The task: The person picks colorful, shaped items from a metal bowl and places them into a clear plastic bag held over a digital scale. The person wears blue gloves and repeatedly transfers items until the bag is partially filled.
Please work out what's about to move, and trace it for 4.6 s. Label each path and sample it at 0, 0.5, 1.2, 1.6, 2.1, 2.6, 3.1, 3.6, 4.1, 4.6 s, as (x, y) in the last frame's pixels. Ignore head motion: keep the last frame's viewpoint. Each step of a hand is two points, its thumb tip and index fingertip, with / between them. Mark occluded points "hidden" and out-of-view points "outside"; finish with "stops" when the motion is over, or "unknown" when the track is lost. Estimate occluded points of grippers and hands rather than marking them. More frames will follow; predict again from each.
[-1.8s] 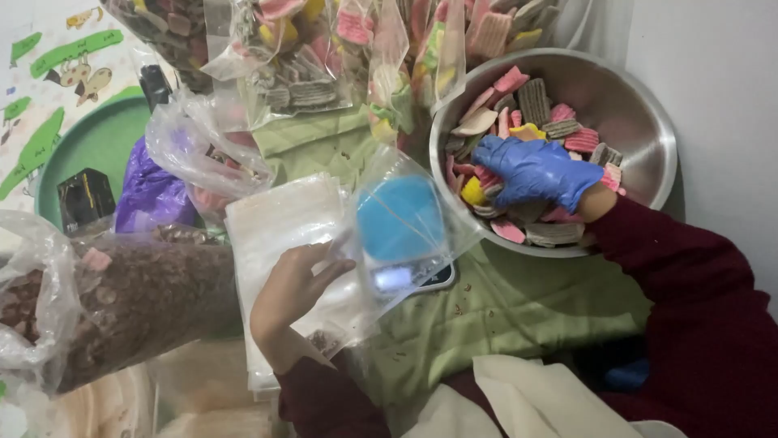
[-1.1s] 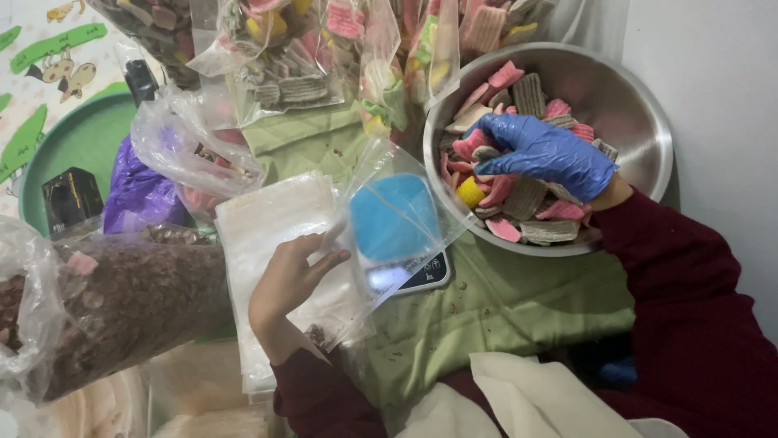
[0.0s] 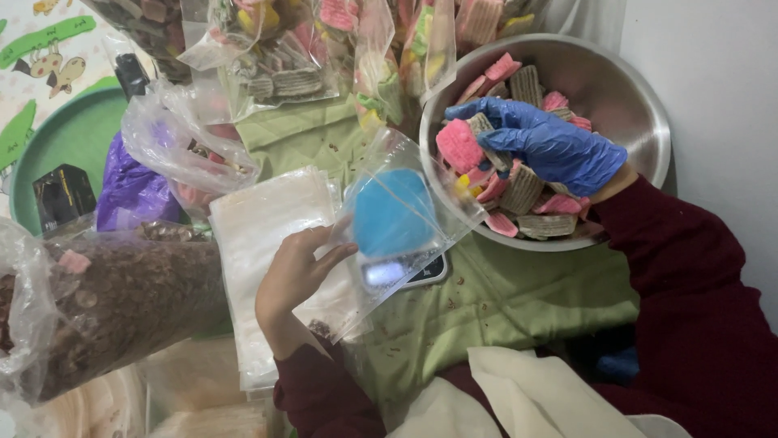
pink and gray ridged crackers: (468, 144) (464, 160) (342, 286) stops
pink rectangular cracker: hidden hidden hidden (481, 158) (469, 186) (392, 255) stops
right hand: (478, 145)/(453, 116) (478, 159)/(461, 139) (479, 163)/(448, 139) (511, 147)/(479, 112) (493, 171)/(466, 139) (468, 192)/(452, 133) (488, 213)/(468, 168) (506, 218)/(465, 175) (502, 215)/(472, 180) (497, 207)/(466, 172)

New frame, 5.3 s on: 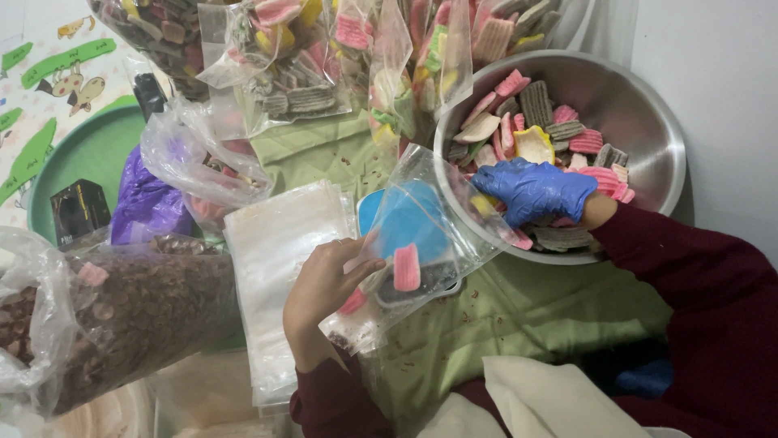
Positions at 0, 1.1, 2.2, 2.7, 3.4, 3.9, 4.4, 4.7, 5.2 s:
yellow and gray crackers: (483, 203) (482, 200) (481, 198) (481, 198) (487, 178) (492, 139) (485, 149) (482, 156) (480, 170)
right hand: (506, 224)/(477, 183) (499, 227)/(478, 184) (493, 224)/(477, 186) (494, 225)/(475, 182) (497, 207)/(470, 162) (492, 163)/(478, 114) (490, 172)/(468, 122) (491, 175)/(467, 127) (497, 187)/(463, 144)

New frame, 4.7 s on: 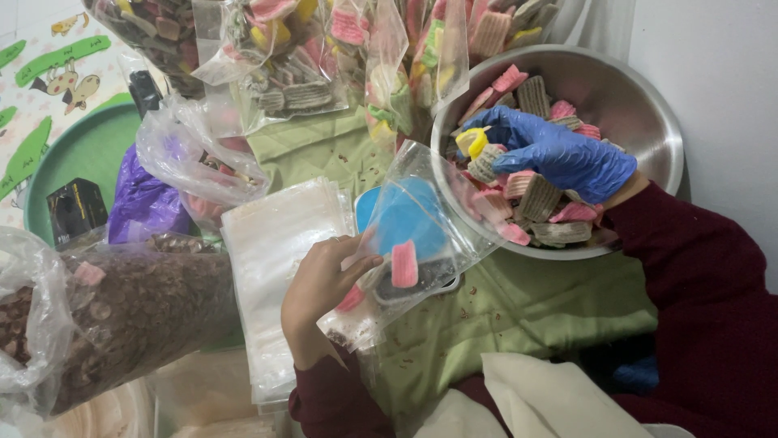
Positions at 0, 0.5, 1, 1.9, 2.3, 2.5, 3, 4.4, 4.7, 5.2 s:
yellow and gray crackers: (479, 151) (477, 166) (475, 169) (476, 172) (476, 172) (476, 172) (476, 172) (407, 234) stops
pink and white striped cracker: hidden hidden hidden hidden hidden hidden hidden (488, 183) (493, 187) (486, 148)
left hand: (380, 261)/(368, 239) (382, 260)/(371, 237) (379, 260)/(368, 240) (385, 260)/(373, 239) (385, 260)/(372, 237) (384, 260)/(373, 238) (385, 260)/(374, 237) (385, 260)/(376, 237) (386, 259)/(375, 236) (382, 260)/(380, 225)
right hand: (488, 171)/(464, 123) (494, 183)/(460, 140) (490, 185)/(457, 141) (493, 192)/(458, 144) (495, 195)/(459, 146) (493, 194)/(459, 146) (492, 194)/(456, 144) (492, 178)/(467, 153) (495, 185)/(468, 153) (501, 136)/(494, 102)

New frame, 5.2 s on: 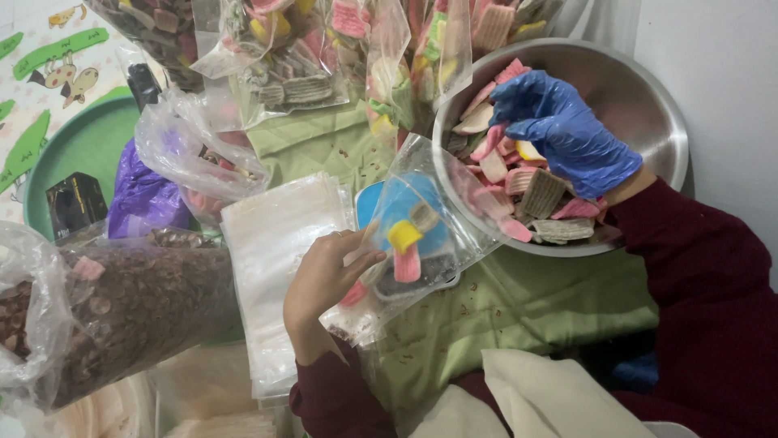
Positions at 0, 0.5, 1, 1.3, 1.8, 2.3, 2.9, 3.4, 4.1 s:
pink and white striped cracker: (489, 144) (504, 130) (492, 160) (485, 171) (441, 196) stops
curved pink crackers: hidden hidden hidden hidden hidden (507, 129) (510, 119) (509, 126) (493, 175)
left hand: (383, 257)/(381, 221) (384, 256)/(381, 220) (388, 256)/(375, 233) (388, 256)/(376, 233) (389, 256)/(375, 234) (386, 256)/(372, 236) stops
right hand: (505, 131)/(498, 96) (537, 120)/(520, 83) (517, 147)/(501, 112) (512, 159)/(495, 123) (493, 170)/(478, 127) (498, 150)/(491, 125) (505, 159)/(494, 131) (512, 146)/(507, 103) (498, 173)/(475, 136)

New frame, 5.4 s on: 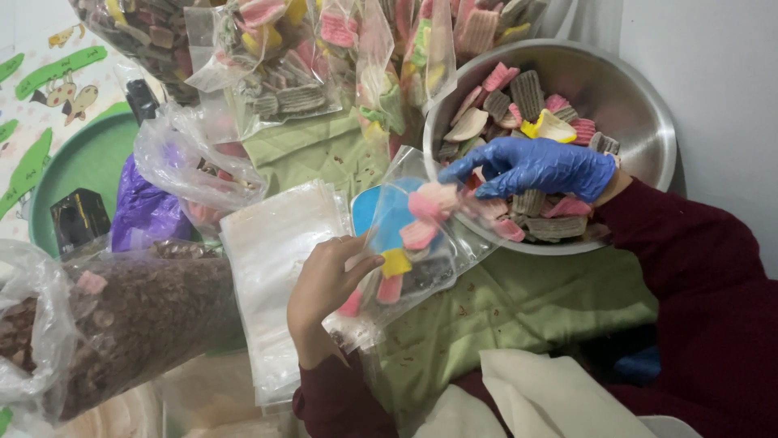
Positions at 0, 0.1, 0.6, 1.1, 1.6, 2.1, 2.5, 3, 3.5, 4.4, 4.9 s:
clear plastic zip bag: (404, 251) (401, 253) (347, 218) (392, 184) (357, 217) (372, 230) (376, 238) (401, 250) (403, 241) (391, 229) (389, 229)
pink and gray ridged crackers: (351, 302) (349, 305) hidden hidden hidden (310, 270) (312, 272) (337, 267) (337, 258) (327, 259) (325, 257)
pink rectangular cracker: (389, 288) (387, 292) hidden hidden hidden hidden hidden (360, 289) (362, 287) (351, 286) (350, 285)
yellow and gray crackers: (399, 260) (396, 264) (378, 248) (359, 264) (339, 281) (317, 299) (319, 302) (339, 296) (339, 290) (330, 288) (328, 287)
curved pink crackers: (433, 202) (429, 211) (358, 201) (368, 227) (333, 259) (340, 256) (344, 259) (389, 284) (391, 278) (377, 276) (376, 275)
cream and green crackers: hidden hidden hidden hidden hidden hidden hidden hidden hidden (464, 163) (464, 181)
left hand: (383, 262)/(373, 237) (385, 260)/(377, 237) (359, 277)/(304, 251) (379, 288)/(298, 262) (302, 290)/(301, 278) (275, 298)/(294, 268) (287, 287)/(307, 250) (301, 271)/(316, 257) (310, 275)/(337, 250) (295, 286)/(322, 248) (299, 287)/(326, 247)
right hand: (475, 196)/(448, 175) (477, 203)/(451, 192) (442, 237)/(429, 193) (463, 232)/(445, 204) (455, 223)/(450, 215) (477, 238)/(484, 187) (470, 243)/(455, 233) (480, 259)/(445, 266) (484, 240)/(436, 250) (478, 184)/(457, 154) (472, 198)/(451, 166)

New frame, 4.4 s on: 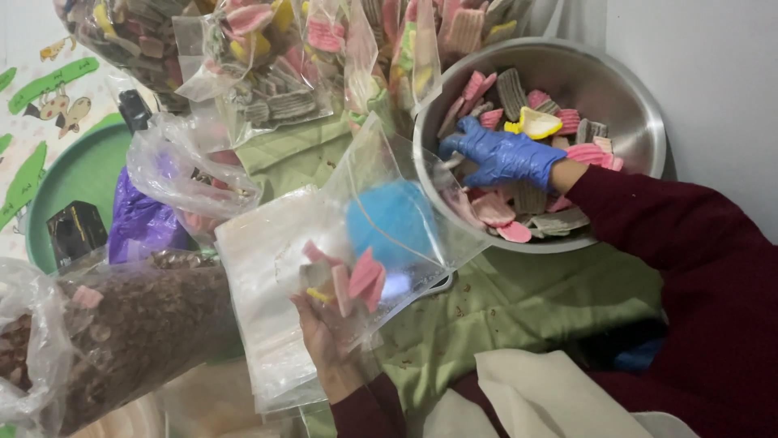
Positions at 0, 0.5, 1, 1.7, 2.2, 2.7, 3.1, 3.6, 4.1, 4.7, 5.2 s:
cream and green crackers: (452, 162) (453, 180) (451, 182) (451, 183) (451, 181) (452, 181) (451, 181) (452, 177) (451, 160) (462, 126) (402, 210)
right hand: (467, 182)/(445, 153) (461, 197)/(440, 166) (468, 195)/(441, 171) (464, 198)/(442, 172) (468, 196)/(439, 172) (460, 201)/(437, 178) (453, 181)/(440, 167) (455, 176)/(441, 166) (449, 152)/(439, 146) (493, 133)/(466, 99) (467, 197)/(414, 161)

